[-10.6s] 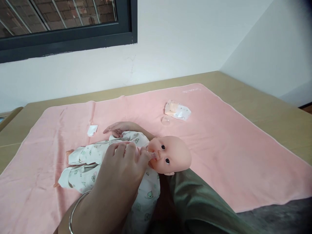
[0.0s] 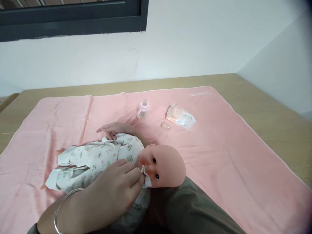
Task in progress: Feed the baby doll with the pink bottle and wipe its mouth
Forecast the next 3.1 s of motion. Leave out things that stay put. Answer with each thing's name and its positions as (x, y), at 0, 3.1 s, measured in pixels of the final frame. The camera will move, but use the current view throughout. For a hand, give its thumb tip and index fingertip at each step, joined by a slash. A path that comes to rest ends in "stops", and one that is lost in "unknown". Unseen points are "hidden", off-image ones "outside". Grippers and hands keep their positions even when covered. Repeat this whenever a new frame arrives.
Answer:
small folded white wipe: (146, 178) (89, 132)
left hand: (131, 181)/(138, 188) (108, 148)/(111, 137)

